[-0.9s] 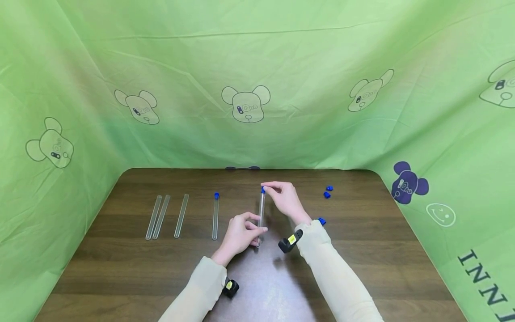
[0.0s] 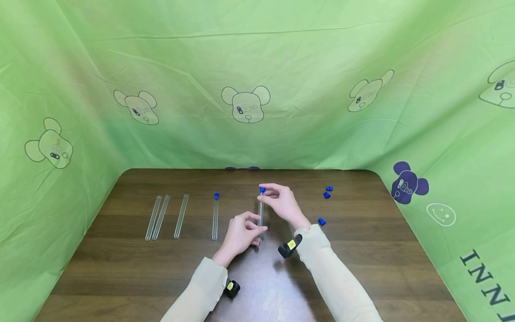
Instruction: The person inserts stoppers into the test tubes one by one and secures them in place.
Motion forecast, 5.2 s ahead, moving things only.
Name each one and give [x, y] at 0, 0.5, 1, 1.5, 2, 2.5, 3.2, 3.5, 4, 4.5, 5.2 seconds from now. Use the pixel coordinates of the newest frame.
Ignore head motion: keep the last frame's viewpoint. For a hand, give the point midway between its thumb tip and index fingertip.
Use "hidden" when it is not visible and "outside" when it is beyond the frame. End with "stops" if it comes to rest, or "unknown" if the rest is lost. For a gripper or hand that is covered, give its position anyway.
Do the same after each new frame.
clear test tube: [261, 219] [261, 219] [259, 220] [259, 219] [258, 219] [257, 220] [257, 219] [255, 218] [250, 216] [242, 214] [228, 210]
blue stopper: [262, 190] [262, 191] [262, 191] [261, 191] [260, 192] [260, 192] [261, 192] [258, 191] [253, 189] [245, 187] [229, 181]
left hand: [278, 224] [277, 225] [276, 224] [275, 223] [275, 222] [274, 223] [274, 223] [271, 222] [266, 220] [259, 217] [245, 212]
right hand: [272, 191] [271, 195] [271, 195] [271, 195] [271, 194] [270, 195] [270, 194] [273, 190] [277, 191] [285, 191] [304, 188]

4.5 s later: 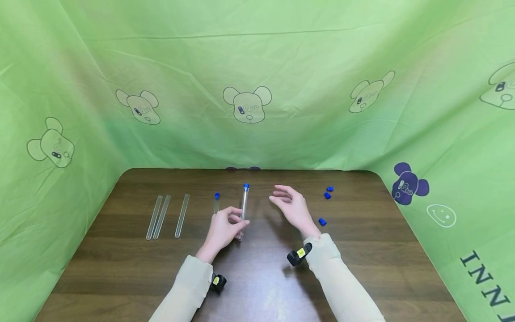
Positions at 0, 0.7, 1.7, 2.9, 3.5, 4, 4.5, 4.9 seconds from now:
clear test tube: [243, 214] [228, 210] [211, 210] [204, 217] stops
blue stopper: [246, 187] [230, 181] [211, 182] [205, 192] stops
left hand: [260, 217] [246, 212] [228, 209] [220, 217] stops
right hand: [286, 192] [304, 188] [321, 190] [335, 200] [337, 206] [337, 210] [336, 213] [336, 214]

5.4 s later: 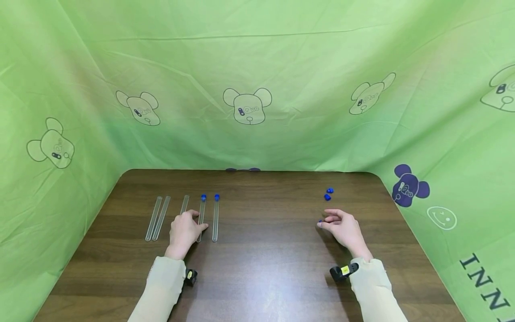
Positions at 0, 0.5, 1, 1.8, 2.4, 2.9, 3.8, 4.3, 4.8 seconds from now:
left hand: [217, 219] [213, 219] [204, 211] [196, 216] [195, 217] [195, 218] [194, 218] [195, 216] [197, 212]

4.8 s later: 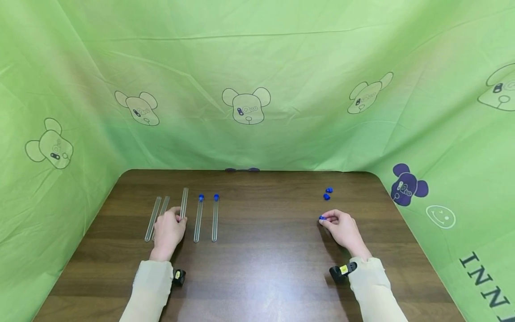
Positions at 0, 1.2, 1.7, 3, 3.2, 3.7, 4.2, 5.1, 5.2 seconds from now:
clear test tube: [183, 212] [192, 208] [200, 207] [219, 206] [223, 207] [233, 210] [244, 212] [253, 213] [253, 213]
blue stopper: [322, 218] [317, 213] [314, 212] [306, 212] [305, 211] [301, 207] [295, 203] [277, 193] [275, 190]
left hand: [196, 212] [208, 209] [215, 207] [235, 207] [239, 208] [248, 210] [259, 213] [267, 216] [267, 217]
right hand: [335, 219] [328, 213] [327, 213] [320, 212] [319, 211] [315, 207] [309, 201] [290, 191] [289, 189]

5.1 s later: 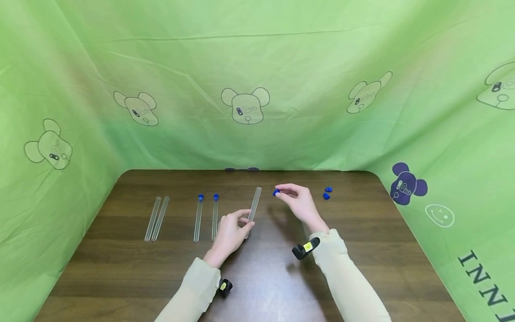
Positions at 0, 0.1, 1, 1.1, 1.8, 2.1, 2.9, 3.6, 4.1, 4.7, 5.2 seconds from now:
blue stopper: [276, 192] [275, 190] [266, 186] stops
right hand: [290, 190] [288, 188] [280, 182] [280, 182] [280, 183] [278, 185] [271, 191] stops

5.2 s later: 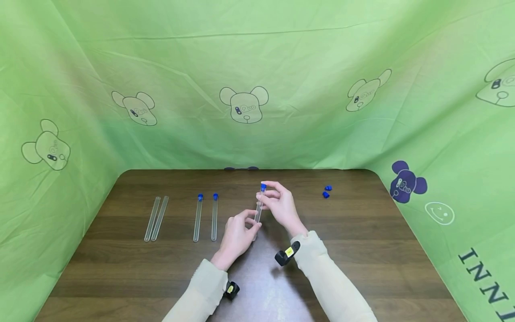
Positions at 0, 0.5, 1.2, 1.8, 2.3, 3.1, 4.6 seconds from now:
clear test tube: [257, 216] [255, 214] [249, 214] [243, 211] [235, 210] [223, 207] [202, 204]
blue stopper: [263, 187] [261, 186] [254, 186] [247, 183] [238, 182] [226, 179] [201, 176]
left hand: [273, 218] [269, 216] [264, 217] [257, 215] [250, 214] [239, 211] [217, 207]
right hand: [273, 189] [276, 190] [283, 190] [291, 190] [301, 190] [313, 189] [335, 187]

